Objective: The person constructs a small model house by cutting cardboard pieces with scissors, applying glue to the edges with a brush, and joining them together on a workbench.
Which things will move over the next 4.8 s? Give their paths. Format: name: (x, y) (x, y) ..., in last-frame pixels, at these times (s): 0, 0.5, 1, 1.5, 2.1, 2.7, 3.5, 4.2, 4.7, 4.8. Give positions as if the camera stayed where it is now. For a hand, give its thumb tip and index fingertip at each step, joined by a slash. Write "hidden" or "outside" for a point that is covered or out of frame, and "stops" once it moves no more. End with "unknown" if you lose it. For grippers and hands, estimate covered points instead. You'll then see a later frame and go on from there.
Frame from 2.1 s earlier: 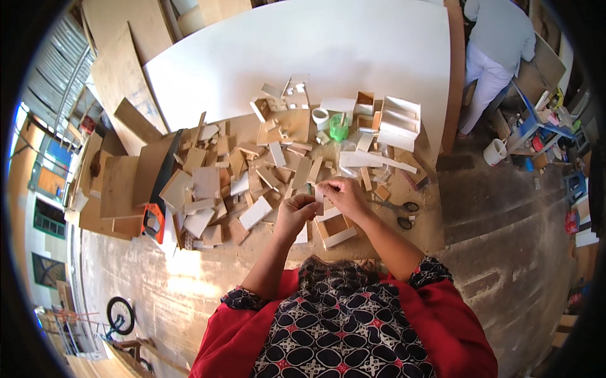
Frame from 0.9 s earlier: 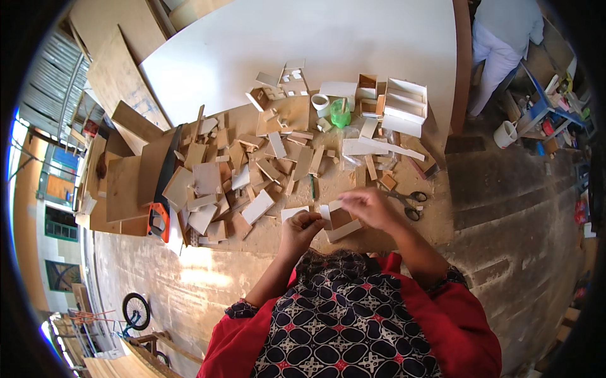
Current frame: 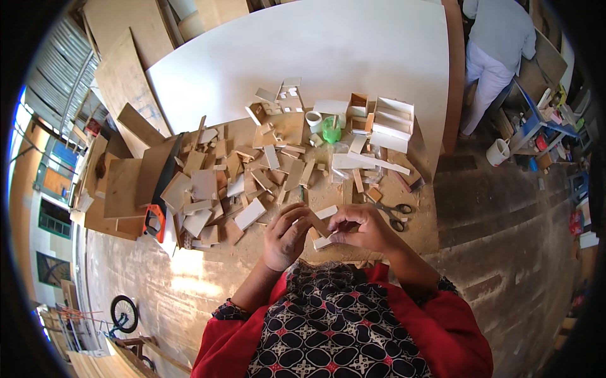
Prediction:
small white-faced wooden strip: (319, 225) (310, 223) (274, 241) (271, 248) (273, 247) (276, 244) (261, 251) (262, 248) (266, 242) (266, 243)
wooden glue stick applicator: (335, 122) (335, 122) (335, 122) (335, 122) (332, 123) (334, 119) (268, 192) (324, 121) (328, 123) (330, 121)
left hand: (309, 223)/(310, 217) (304, 231)/(302, 225) (274, 246)/(274, 241) (270, 252)/(270, 246) (272, 251)/(272, 246) (273, 249)/(269, 242) (262, 255)/(259, 254) (264, 251)/(262, 251) (261, 246)/(257, 241) (260, 245)/(255, 240)
right hand: (332, 236)/(331, 229) (356, 174)/(358, 174) (358, 120)/(367, 122) (339, 122)/(344, 110) (333, 121)/(334, 116) (340, 115)/(342, 111) (278, 192)/(279, 190) (323, 117)/(324, 113) (330, 121)/(330, 115) (333, 118)/(333, 111)

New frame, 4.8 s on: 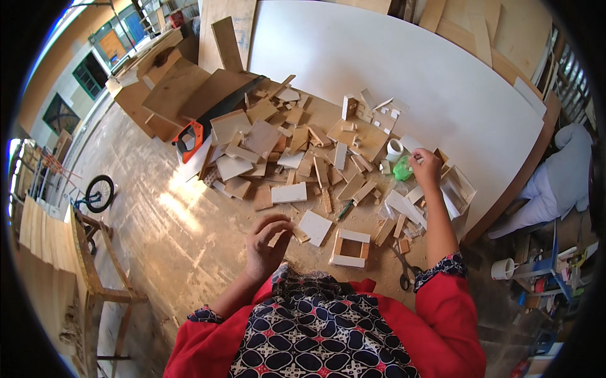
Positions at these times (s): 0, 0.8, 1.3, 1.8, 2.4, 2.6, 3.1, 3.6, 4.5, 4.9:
small white-faced wooden strip: (298, 233) (322, 230) (326, 246) (331, 258) (325, 261) (326, 263) (334, 274) (329, 269) (319, 249) (316, 247)
wooden glue stick applicator: (412, 162) (366, 246) (373, 240) (349, 241) (372, 227) (368, 241) (348, 245) (351, 238) (353, 274) (372, 278)
left hand: (289, 231)/(290, 226) (315, 232)/(316, 229) (316, 247)/(321, 245) (321, 260)/(321, 254) (320, 266)/(317, 259) (321, 268)/(317, 262) (322, 271)/(324, 267) (320, 272)/(321, 266) (313, 250)/(310, 246) (310, 246)/(309, 242)
right hand: (411, 158)/(415, 153) (385, 252)/(395, 241) (390, 252)/(402, 246) (367, 252)/(377, 251) (386, 242)/(394, 241) (386, 251)/(397, 245) (373, 241)/(377, 235) (376, 237)/(380, 233) (371, 289)/(381, 290) (389, 286)/(402, 284)

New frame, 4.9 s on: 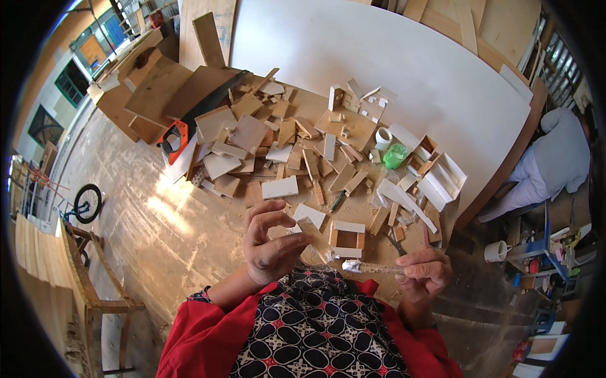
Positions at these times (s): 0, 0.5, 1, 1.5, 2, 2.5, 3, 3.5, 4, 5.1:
small white-faced wooden strip: (314, 241) (320, 240) (320, 231) (325, 241) (331, 259) (327, 262) (326, 231) (329, 236) stops
wooden glue stick applicator: (375, 268) (363, 257) (362, 249) (363, 251) (344, 235) (347, 228) (400, 166) (401, 149) (402, 154) (402, 154)
left hand: (308, 240)/(308, 236) (307, 243)/(313, 239) (311, 231)/(312, 227) (315, 243)/(315, 237) (314, 259)/(324, 249) (312, 262)/(322, 252) (320, 239)/(320, 237) (327, 239)/(326, 241) (325, 238)/(325, 241) (327, 240)/(321, 245)
right hand: (392, 275)/(405, 273) (384, 258)/(394, 249) (379, 260)/(390, 256) (375, 247)/(385, 245) (357, 238)/(360, 229) (367, 236)/(366, 229) (409, 175)/(410, 169) (398, 147)/(401, 137) (415, 193)/(418, 185) (338, 245)/(343, 222)

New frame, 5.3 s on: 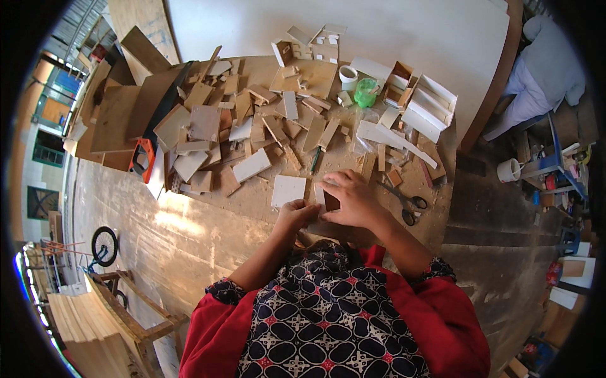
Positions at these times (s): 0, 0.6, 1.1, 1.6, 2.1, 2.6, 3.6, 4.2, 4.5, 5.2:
small white-faced wooden strip: (382, 157) (382, 157) (382, 157) (382, 157) (382, 157) (382, 157) (382, 157) (381, 153) (381, 152) (356, 175)
left hand: (317, 204)/(314, 211) (317, 204)/(314, 210) (313, 203)/(311, 213) (316, 204)/(313, 211) (317, 207)/(313, 195) (317, 208)/(318, 195) (319, 208)/(323, 195) (319, 210)/(321, 196) (318, 209)/(318, 193) (329, 198)/(335, 185)
right hand: (326, 213)/(322, 184) (324, 210)/(326, 183) (386, 167)/(388, 159) (381, 170)/(384, 164) (382, 169)/(384, 162) (384, 167)/(385, 159) (385, 165)/(385, 159) (378, 158)/(386, 155) (380, 157)/(387, 153) (356, 169)/(365, 167)

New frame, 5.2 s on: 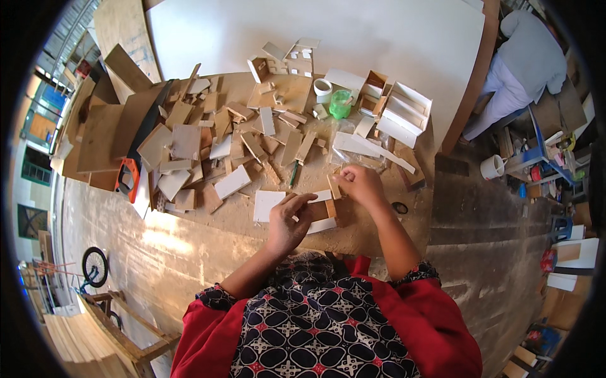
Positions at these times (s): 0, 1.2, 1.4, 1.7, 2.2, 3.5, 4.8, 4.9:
wooden glue stick applicator: (347, 100) (348, 102) (345, 102) (349, 94) (322, 197) (315, 208) (354, 112) (356, 98)
small white-faced wooden strip: (334, 186) (296, 195) (286, 197) (289, 197) (293, 210) (294, 239) (296, 227) (293, 217)
left hand: (308, 210)/(313, 197) (297, 199)/(303, 196) (288, 201)/(295, 199) (291, 204)/(293, 196) (287, 204)/(290, 195) (296, 235)/(296, 233) (294, 226)/(299, 217) (294, 217)/(296, 206)
right hand: (335, 180)/(344, 177) (349, 103)/(354, 93) (346, 103)/(350, 98) (356, 92)/(356, 86) (348, 183)/(345, 178) (345, 202)/(347, 194) (375, 125)/(367, 116) (372, 105)/(368, 96)

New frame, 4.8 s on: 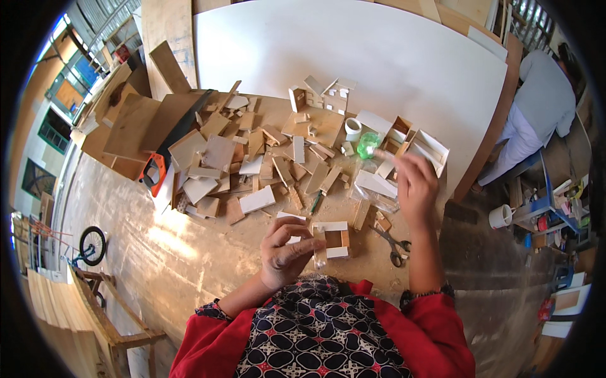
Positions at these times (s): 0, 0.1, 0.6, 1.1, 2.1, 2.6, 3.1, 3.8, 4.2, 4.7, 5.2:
wooden glue stick applicator: (383, 155) (386, 142) (375, 143) stops
small white-faced wooden strip: (320, 247) (318, 238) (324, 220) (345, 233) stops
left hand: (315, 247)/(323, 239) (317, 239)/(321, 229) (323, 223)/(325, 227) (317, 225)/(316, 225) (315, 251)/(312, 223) (317, 257)/(316, 224) (316, 256)/(316, 225) (316, 255)/(316, 224) (306, 243)/(305, 219) (298, 244)/(284, 211) (282, 224)/(275, 210)
right hand: (400, 169)/(394, 160) (399, 150)/(396, 142) (340, 198)/(338, 199) (347, 228)/(348, 230) (349, 247)/(348, 221) (350, 252)/(348, 223) (349, 252)/(348, 224) (349, 253)/(349, 224) (353, 249)/(357, 216) (372, 242)/(376, 222) (373, 240)/(376, 223)

